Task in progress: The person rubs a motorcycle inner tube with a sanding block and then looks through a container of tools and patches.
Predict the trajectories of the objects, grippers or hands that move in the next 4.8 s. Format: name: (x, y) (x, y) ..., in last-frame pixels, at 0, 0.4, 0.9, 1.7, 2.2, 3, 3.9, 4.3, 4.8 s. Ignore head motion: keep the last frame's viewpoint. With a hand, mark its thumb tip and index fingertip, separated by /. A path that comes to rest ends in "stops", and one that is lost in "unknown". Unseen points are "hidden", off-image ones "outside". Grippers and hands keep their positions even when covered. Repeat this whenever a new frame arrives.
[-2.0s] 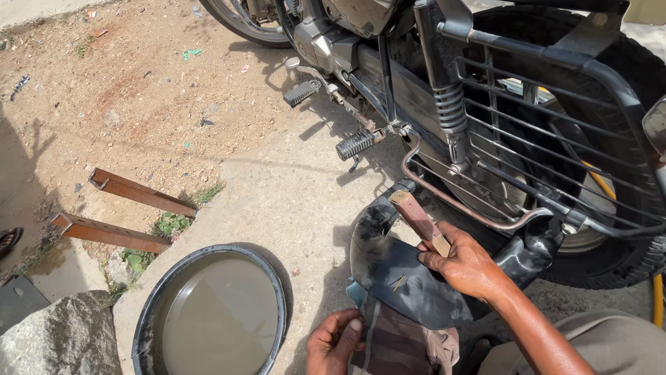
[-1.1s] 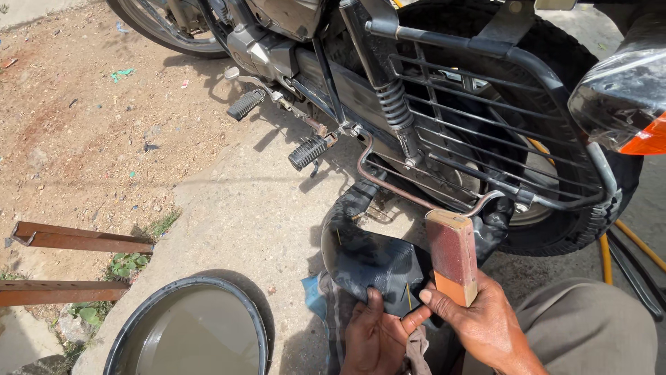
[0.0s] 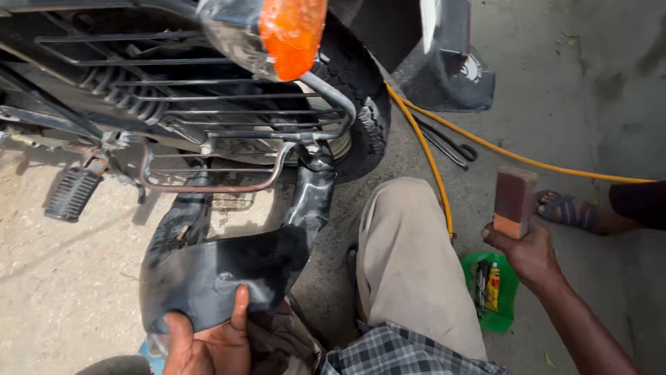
wooden sanding block with reddish sandpaper: (513, 203) (541, 283) (478, 263) (346, 221) (289, 257) (253, 197) (269, 222) (252, 203) (266, 202)
black rubber inner tube: (227, 276) (240, 261) (240, 279) (225, 266) (228, 261) (221, 270) (236, 275) (226, 277) (228, 269)
left hand: (174, 316)/(186, 279) (187, 308)/(199, 275) (210, 303)/(236, 271) (219, 282)/(234, 260) (228, 275)/(244, 253) (230, 279)/(228, 256) (232, 282)/(231, 262) (236, 285)/(230, 266) (227, 279)/(229, 262)
right hand: (491, 239)/(499, 230) (522, 301)/(538, 301) (428, 216)/(438, 195) (343, 242)/(342, 217) (284, 287)/(286, 243) (252, 239)/(251, 192) (257, 259)/(255, 210) (252, 241)/(246, 192) (254, 217)/(257, 168)

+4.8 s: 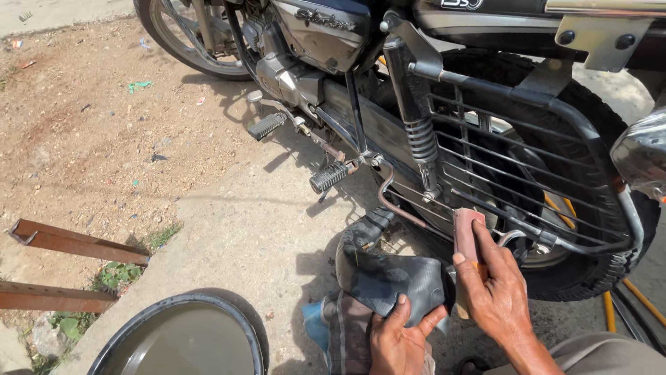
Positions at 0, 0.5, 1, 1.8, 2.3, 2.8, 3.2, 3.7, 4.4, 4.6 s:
wooden sanding block with reddish sandpaper: (468, 253) (438, 316) (437, 310) (445, 296) (433, 295) (447, 297) (447, 303) (442, 279) (459, 290) (436, 266)
black rubber inner tube: (401, 283) (398, 270) (400, 266) (400, 274) (396, 256) (401, 267) (401, 265) (397, 270) (403, 286) (392, 267)
left hand: (398, 290)/(402, 278) (401, 288)/(406, 275) (404, 277)/(409, 275) (406, 290)/(409, 279) (405, 280)/(406, 269) (403, 275)/(406, 263) (403, 276)/(409, 262) (401, 276)/(405, 262) (397, 289)/(404, 272) (403, 280)/(405, 266)
right hand: (454, 258)/(475, 223) (426, 327)/(442, 288) (420, 322)/(435, 283) (432, 309)/(450, 269) (425, 306)/(443, 268) (429, 305)/(445, 268) (432, 307)/(449, 270) (431, 296)/(445, 259) (438, 302)/(454, 263) (432, 284)/(446, 249)

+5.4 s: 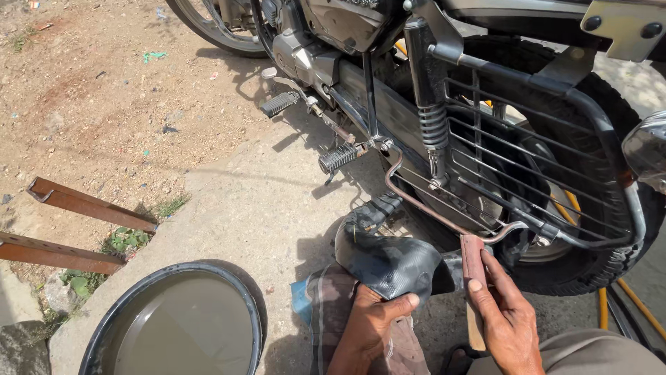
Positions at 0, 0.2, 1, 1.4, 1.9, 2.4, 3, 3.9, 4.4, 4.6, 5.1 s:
wooden sanding block with reddish sandpaper: (473, 283) (457, 297) (438, 294) (446, 302) (453, 298) (449, 258) (460, 240) (471, 275) (456, 294) (447, 251) (452, 293)
black rubber inner tube: (398, 266) (398, 268) (403, 254) (407, 268) (410, 269) (401, 266) (403, 275) (410, 283) (409, 268) (400, 267) (409, 264)
left hand: (413, 299)/(408, 273) (413, 303)/(409, 271) (420, 295)/(417, 266) (425, 302)/(422, 273) (429, 299)/(427, 275) (427, 303)/(417, 272) (426, 306)/(414, 272) (430, 307)/(420, 272) (431, 301)/(427, 275) (431, 303)/(428, 276) (433, 299)/(436, 282)
right hand: (470, 280)/(480, 253) (460, 299)/(469, 268) (432, 302)/(449, 269) (442, 307)/(461, 273) (437, 303)/(452, 269) (441, 275)/(456, 243) (445, 269)/(461, 235) (445, 289)/(462, 256) (447, 307)/(463, 272) (442, 277)/(457, 244) (441, 308)/(454, 274)

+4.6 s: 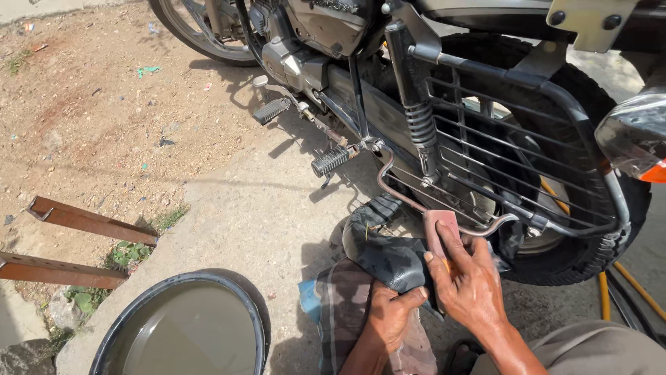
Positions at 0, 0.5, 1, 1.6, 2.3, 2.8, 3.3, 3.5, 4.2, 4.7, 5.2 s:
wooden sanding block with reddish sandpaper: (441, 243) (447, 283) (446, 260) (460, 238) (449, 271) (443, 244) (446, 236) (443, 291) (466, 250) (475, 267) (460, 291)
black rubber inner tube: (395, 260) (404, 256) (402, 258) (405, 266) (404, 258) (399, 259) (400, 265) (407, 252) (409, 270) (414, 273) (413, 264)
left hand: (427, 294)/(424, 267) (429, 290)/(431, 274) (432, 296)/(432, 276) (429, 297)/(429, 278) (432, 288)/(436, 285) (431, 296)/(436, 287) (428, 296)/(432, 286) (431, 294)/(434, 287) (429, 299)/(432, 288) (433, 299)/(435, 285) (437, 301)/(442, 288)
right hand: (437, 268)/(451, 235) (436, 298)/(449, 265) (439, 282)/(453, 250) (443, 265)/(461, 233) (437, 288)/(450, 256) (437, 272)/(448, 240) (438, 266)/(450, 234) (435, 301)/(449, 267) (450, 267)/(465, 235) (448, 285)/(463, 250) (451, 298)/(464, 264)

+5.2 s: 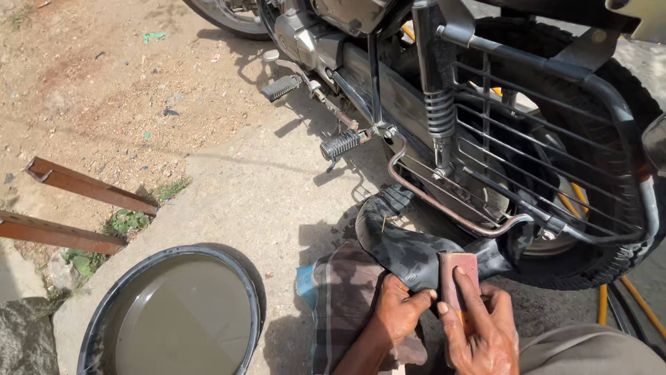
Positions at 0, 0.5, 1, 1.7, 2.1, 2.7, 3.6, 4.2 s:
wooden sanding block with reddish sandpaper: (459, 289) (474, 290) (458, 287) (456, 282) (457, 291) (466, 240) (489, 254) (481, 245)
black rubber inner tube: (412, 258) (414, 261) (406, 262) (410, 262) (413, 262) (409, 268) (416, 271) (414, 274)
left hand: (434, 297)/(440, 284) (431, 293)/(428, 267) (423, 291)/(422, 274) (429, 289)/(434, 281) (429, 293)/(437, 286) (430, 297)/(432, 289) (430, 299)/(428, 265) (433, 304)/(426, 266)
right hand: (449, 295)/(465, 262) (468, 291)/(485, 259) (451, 302)/(468, 268) (439, 290)/(457, 258) (440, 297)/(456, 265) (453, 263)/(469, 234) (467, 262)/(487, 233) (457, 264)/(478, 235)

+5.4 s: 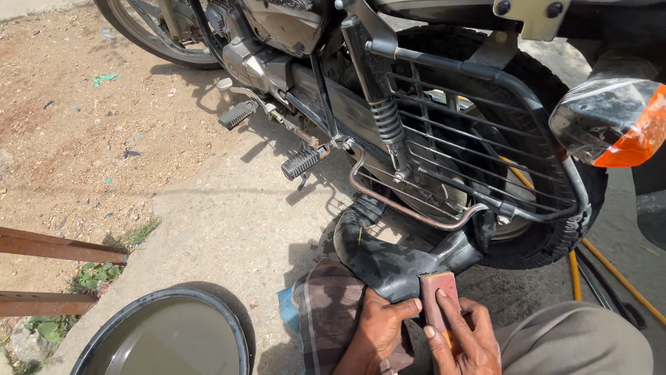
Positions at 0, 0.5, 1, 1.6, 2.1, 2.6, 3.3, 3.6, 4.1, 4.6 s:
wooden sanding block with reddish sandpaper: (440, 309) (441, 292) (433, 264) (456, 264) (438, 292) (443, 283) (439, 312) (451, 260) (447, 296) (441, 304)
left hand: (420, 304)/(415, 276) (419, 298)/(419, 278) (420, 301)/(418, 281) (422, 302)/(418, 281) (421, 295)/(422, 281) (421, 298)/(425, 290) (421, 305)/(411, 295) (418, 304)/(418, 285) (421, 299)/(425, 291) (425, 299)/(426, 300)
right hand: (431, 319)/(444, 286) (428, 298)/(441, 265) (429, 282)/(441, 251) (434, 282)/(449, 250) (431, 300)/(445, 266) (426, 292)/(439, 259) (427, 322)/(440, 287) (435, 281)/(450, 249) (434, 304)/(448, 270) (427, 311)/(438, 276)

